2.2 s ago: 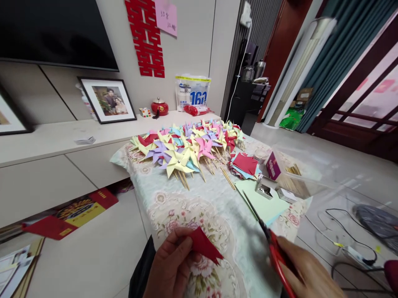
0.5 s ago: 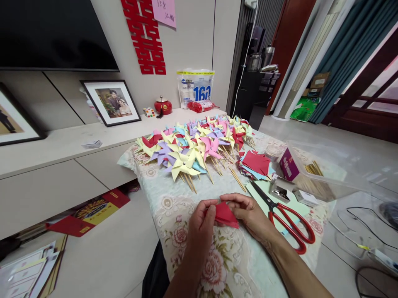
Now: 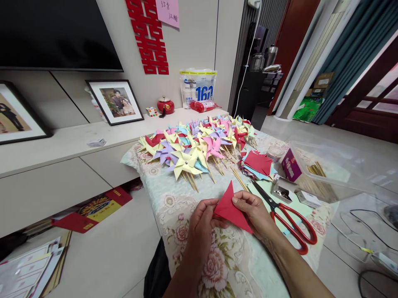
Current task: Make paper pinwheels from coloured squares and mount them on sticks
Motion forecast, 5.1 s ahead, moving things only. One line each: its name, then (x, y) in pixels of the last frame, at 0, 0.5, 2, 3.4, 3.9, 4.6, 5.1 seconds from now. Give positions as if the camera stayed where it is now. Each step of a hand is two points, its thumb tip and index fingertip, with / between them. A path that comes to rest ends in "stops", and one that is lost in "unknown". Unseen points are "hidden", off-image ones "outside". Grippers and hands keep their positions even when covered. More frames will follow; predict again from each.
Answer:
red paper square for a pinwheel: (230, 210) (230, 210) (218, 203) (222, 203) (228, 218) (228, 205) (229, 196)
left hand: (214, 203)/(219, 203) (218, 206)/(221, 204) (218, 209)/(212, 199) (222, 199)/(210, 188) (225, 215)/(222, 195) (205, 184)/(220, 190) (235, 199)/(230, 192)
right hand: (232, 198)/(233, 202) (232, 198)/(232, 197) (225, 213)/(223, 189) (241, 196)/(234, 184) (240, 196)/(233, 186) (236, 199)/(234, 187) (238, 195)/(238, 188)

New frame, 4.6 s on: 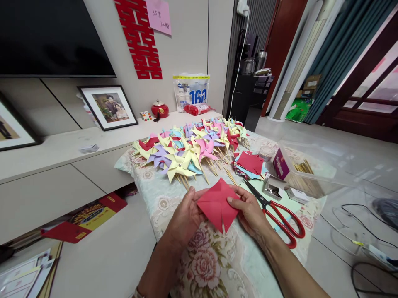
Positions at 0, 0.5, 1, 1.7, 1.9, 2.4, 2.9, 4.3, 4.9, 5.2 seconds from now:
red paper square for a pinwheel: (220, 204) (220, 196) (220, 192) (212, 190) (209, 192) (209, 191) (212, 192) (218, 196) (220, 198) (219, 219)
left hand: (197, 186)/(212, 190) (225, 198)/(222, 192) (210, 188)/(211, 185) (217, 189)/(214, 186) (215, 190)/(212, 189) (214, 191)/(213, 192) (214, 195)/(216, 201) (221, 203)/(222, 213) (219, 203)/(218, 207) (208, 221)/(204, 221)
right hand: (227, 198)/(226, 187) (229, 194)/(230, 187) (224, 200)/(223, 185) (232, 193)/(231, 185) (232, 199)/(225, 196) (226, 205)/(218, 206) (225, 205)/(220, 209) (229, 204)/(227, 210) (233, 195)/(233, 183) (231, 199)/(222, 186)

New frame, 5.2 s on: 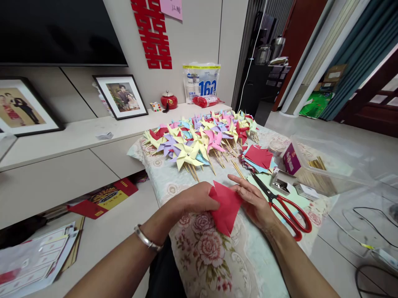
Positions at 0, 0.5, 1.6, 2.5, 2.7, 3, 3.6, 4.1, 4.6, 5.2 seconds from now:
red paper square for a pinwheel: (225, 206) (226, 208) (230, 198) (212, 186) (214, 187) (215, 188) (218, 191) (218, 191) (219, 192) (222, 196)
right hand: (239, 188)/(230, 177) (226, 206)/(224, 179) (231, 197)/(231, 175) (230, 203)/(221, 201) (225, 204)/(220, 205) (225, 203)/(223, 207) (229, 201)/(228, 206) (230, 201)/(228, 205) (231, 202)/(228, 205) (237, 188)/(236, 179)

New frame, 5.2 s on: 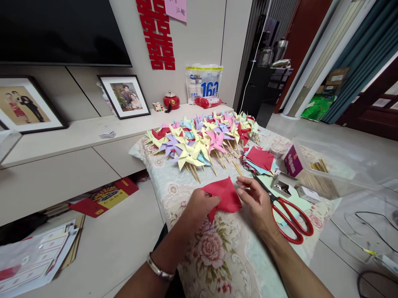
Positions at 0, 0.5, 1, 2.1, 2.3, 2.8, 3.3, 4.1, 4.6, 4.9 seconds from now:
red paper square for a pinwheel: (223, 196) (223, 211) (227, 206) (229, 210) (230, 206) (231, 197) (229, 198) (216, 188) (220, 190) (221, 192)
left hand: (222, 199)/(219, 204) (216, 212)/(212, 209) (221, 208)/(215, 205) (221, 209)/(219, 204) (225, 204)/(224, 201) (235, 198)/(233, 200) (233, 198)/(232, 200) (218, 189)/(214, 196) (222, 193)/(221, 197) (224, 194)/(222, 199)
right hand: (238, 189)/(237, 180) (229, 204)/(224, 180) (227, 207)/(224, 180) (230, 211)/(223, 180) (231, 208)/(226, 179) (233, 196)/(234, 173) (231, 196)/(231, 177) (224, 206)/(219, 206) (230, 200)/(229, 207) (230, 198)/(231, 207)

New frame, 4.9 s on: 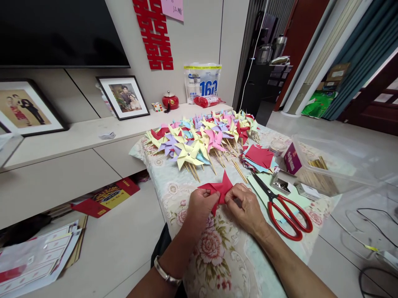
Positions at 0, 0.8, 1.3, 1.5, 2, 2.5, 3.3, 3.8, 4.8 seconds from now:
red paper square for a pinwheel: (220, 190) (221, 192) (221, 192) (224, 197) (224, 211) (225, 211) (228, 198) (226, 197) (216, 188)
left hand: (223, 193)/(220, 198) (224, 195)/(224, 201) (222, 198)/(217, 205) (221, 198)/(214, 203) (216, 208)/(210, 203) (219, 210)/(215, 203) (235, 198)/(236, 195) (233, 196)/(231, 193) (221, 191)/(217, 195)
right hand: (228, 196)/(230, 205) (229, 198)/(231, 205) (229, 197)/(230, 204) (236, 188)/(235, 177) (226, 206)/(222, 179) (226, 210)/(221, 180) (230, 196)/(231, 172) (229, 195)/(229, 176) (227, 199)/(225, 204)

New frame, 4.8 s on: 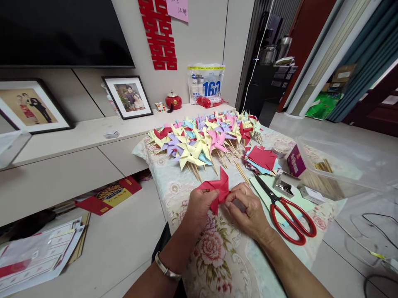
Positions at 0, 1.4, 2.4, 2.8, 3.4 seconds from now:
red paper square for a pinwheel: (218, 189) (223, 193) (222, 190) (222, 192) (226, 193)
left hand: (223, 192)/(219, 196) (226, 196)/(225, 197) (225, 189)/(224, 192) (224, 192)/(223, 193) (228, 193)/(227, 192)
right hand: (229, 201)/(227, 205) (233, 200)/(232, 205) (242, 185)/(240, 185) (285, 189)/(281, 194) (287, 184)/(280, 185)

